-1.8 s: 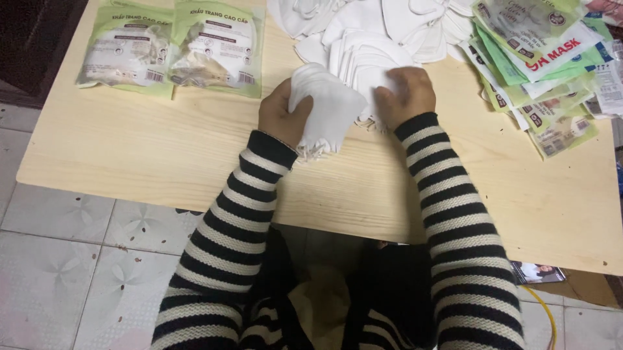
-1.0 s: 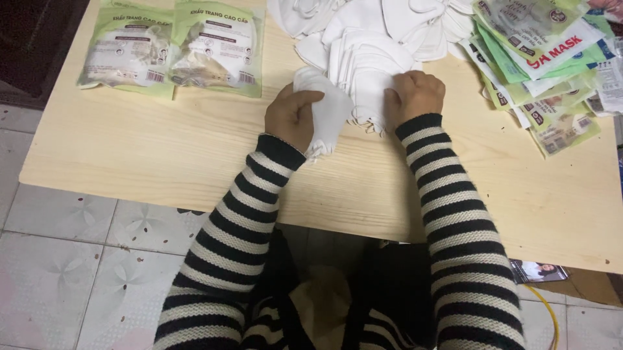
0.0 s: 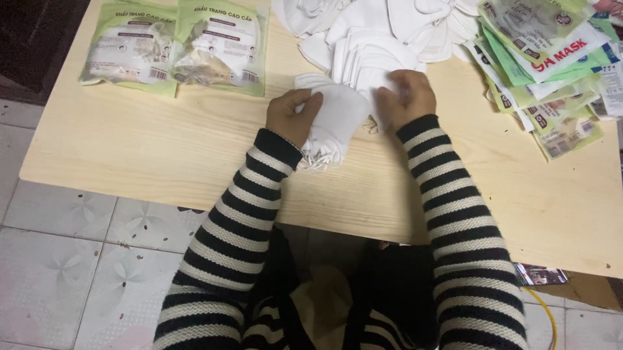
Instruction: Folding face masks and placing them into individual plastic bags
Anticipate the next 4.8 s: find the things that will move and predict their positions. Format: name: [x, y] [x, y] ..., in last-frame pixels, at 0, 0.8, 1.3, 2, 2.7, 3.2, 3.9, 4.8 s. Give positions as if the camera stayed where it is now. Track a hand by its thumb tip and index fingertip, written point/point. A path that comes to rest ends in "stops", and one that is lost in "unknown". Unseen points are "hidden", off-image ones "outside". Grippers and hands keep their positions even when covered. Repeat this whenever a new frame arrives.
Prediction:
white face mask: [376, 86] [391, 77] [347, 115] [341, 114] hidden hidden hidden hidden
white face mask: hidden hidden hidden [385, 91] [349, 114] [341, 117] hidden hidden
white face mask: hidden hidden hidden hidden hidden [379, 75] [378, 74] [394, 54]
left hand: [322, 94]/[320, 93] [313, 91]/[318, 93] [328, 90]/[326, 90] [323, 96]/[324, 97] [314, 89]/[319, 92] [317, 95]/[319, 93] [316, 108]/[334, 107] [302, 95]/[313, 84]
right hand: [383, 89]/[391, 76] [420, 62]/[422, 67] [360, 96]/[363, 93] [390, 92]/[405, 83] [365, 101]/[369, 99] [381, 97]/[404, 66] [376, 102]/[404, 67] [419, 55]/[423, 55]

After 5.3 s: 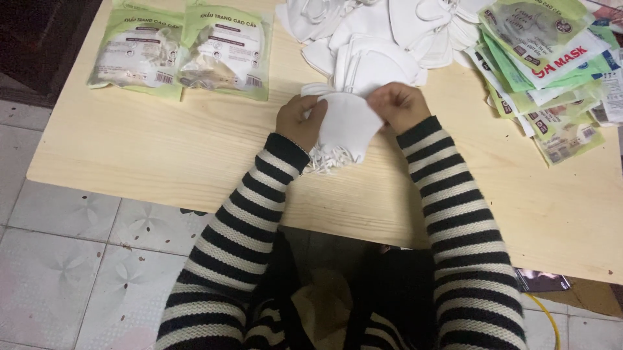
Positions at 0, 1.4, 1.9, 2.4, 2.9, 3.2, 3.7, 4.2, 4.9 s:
stack of white face masks: [336, 128] [328, 128] [338, 124] [352, 117] [371, 106] [369, 108] [368, 109] [379, 94] [375, 98]
white face mask: [380, 72] [360, 113] [345, 114] hidden hidden hidden hidden hidden hidden
white face mask: hidden hidden hidden [381, 74] [422, 51] [406, 60] [411, 77] [464, 41] [380, 88]
left hand: [324, 100]/[326, 100] [315, 94]/[319, 98] [318, 94]/[323, 94] [324, 105]/[340, 99] [349, 92]/[364, 89] [343, 90]/[357, 88] [343, 93]/[357, 89] [356, 80]/[370, 71] [352, 51]/[370, 62]
right hand: [368, 100]/[370, 98] [377, 102]/[381, 92] [379, 86]/[383, 82] [394, 93]/[404, 76] [452, 53]/[458, 52] [432, 70]/[440, 64] [430, 83]/[468, 62] [509, 43]/[517, 49] [412, 74]/[417, 74]

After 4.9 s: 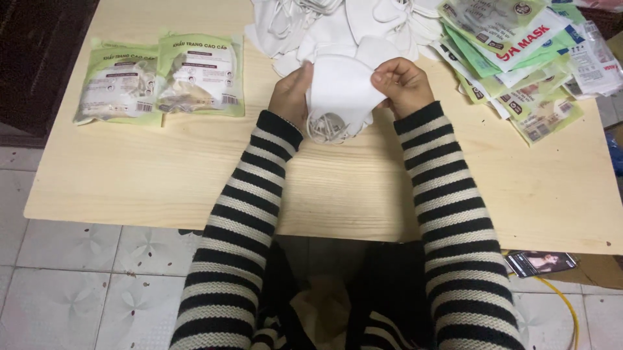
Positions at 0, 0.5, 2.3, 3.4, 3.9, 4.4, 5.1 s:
stack of white face masks: [339, 102] [335, 102] [316, 103] [311, 105] [317, 107] [298, 96] [326, 122]
left hand: [309, 62]/[330, 69] [299, 74]/[313, 84] [301, 92]/[302, 79] [289, 90]/[291, 90] [296, 93]/[300, 92] [278, 86]/[277, 90] [303, 94]/[314, 89]
right hand: [372, 75]/[377, 74] [372, 81]/[376, 81] [349, 80]/[346, 79] unknown

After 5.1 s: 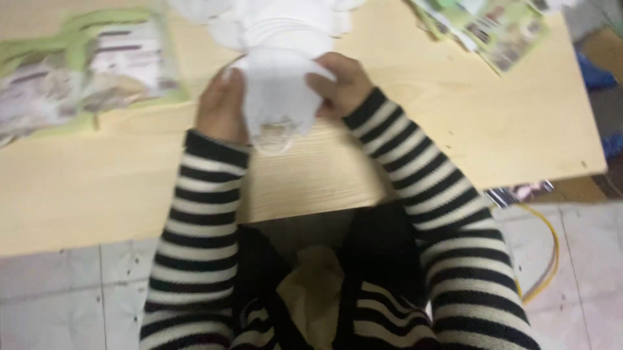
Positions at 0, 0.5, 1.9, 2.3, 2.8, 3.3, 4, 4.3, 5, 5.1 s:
stack of white face masks: [275, 95] [272, 101] [221, 80] [209, 77] [262, 90] [218, 74] [211, 76] [238, 94] [215, 77] [210, 77]
white face mask: hidden hidden [296, 58] [295, 51] [268, 85] hidden hidden hidden hidden hidden
white face mask: hidden hidden hidden hidden hidden [283, 57] [289, 61] [269, 84] [216, 70] hidden
left hand: [238, 69]/[251, 59] [226, 71]/[249, 63] [189, 71]/[193, 59] [183, 70]/[188, 53] [223, 63]/[237, 53] [178, 65]/[178, 47] [182, 68]/[184, 49] [211, 70]/[225, 57] [172, 66]/[177, 48] [165, 68]/[169, 50]
right hand: [306, 75]/[308, 75] [297, 87]/[302, 86] [299, 77]/[311, 32] [308, 46]/[317, 36] [286, 84]/[291, 59] [289, 59]/[297, 31] [305, 39]/[307, 41] [291, 59]/[293, 56] [292, 71]/[290, 22] [290, 75]/[299, 16]

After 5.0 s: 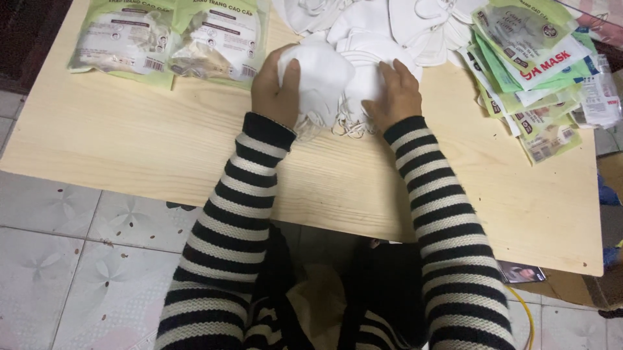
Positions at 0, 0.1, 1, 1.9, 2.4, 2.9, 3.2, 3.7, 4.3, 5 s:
stack of white face masks: [317, 83] [314, 81] [305, 77] [341, 108] [317, 84] [312, 82] [312, 81] [322, 92] [318, 88] [325, 98]
white face mask: [366, 86] [366, 88] [378, 88] [344, 108] hidden hidden hidden hidden hidden hidden
white face mask: hidden hidden hidden hidden hidden [360, 90] [360, 88] [336, 93] [325, 86] [333, 95]
left hand: [291, 61]/[297, 48] [285, 59]/[289, 47] [281, 60]/[285, 47] [314, 69]/[332, 71] [290, 83]/[314, 77] [295, 77]/[309, 65] [293, 77]/[307, 64] [333, 74]/[320, 69] [295, 65]/[292, 87] [309, 78]/[298, 94]
right hand: [365, 103]/[382, 64] [362, 105]/[390, 62] [407, 69]/[409, 72] [354, 87]/[364, 88] [373, 78]/[375, 73] [360, 108]/[381, 80] [371, 102]/[381, 101] [345, 101]/[351, 95] [363, 101]/[368, 84] [369, 101]/[384, 72]

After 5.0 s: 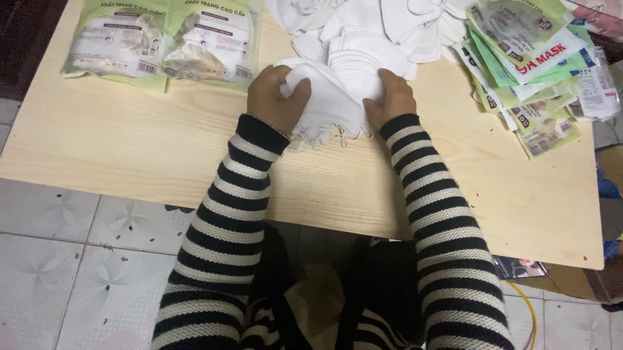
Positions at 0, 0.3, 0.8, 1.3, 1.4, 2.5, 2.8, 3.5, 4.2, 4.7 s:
stack of white face masks: [321, 100] [318, 99] [322, 105] [338, 111] [337, 110] [331, 104] [343, 118] [327, 105] [341, 136] [342, 143]
white face mask: hidden [369, 95] [406, 45] [345, 108] [342, 106] hidden hidden hidden hidden hidden
white face mask: hidden hidden hidden hidden hidden [390, 75] [348, 111] hidden hidden hidden
left hand: [304, 80]/[294, 97] [300, 81]/[294, 93] [298, 75]/[293, 96] [326, 82]/[304, 105] [321, 83]/[321, 99] [311, 75]/[298, 100] [332, 87]/[315, 103] [301, 91]/[309, 82] [345, 104]/[352, 105] [318, 110]/[321, 108]
right hand: [366, 101]/[381, 72] [385, 89]/[387, 81] [447, 44]/[451, 44] [367, 82]/[366, 86] [369, 77]/[368, 85] [416, 63]/[422, 58] [377, 86]/[378, 81] [354, 126]/[355, 114] [322, 156]/[351, 102] [334, 152]/[361, 107]

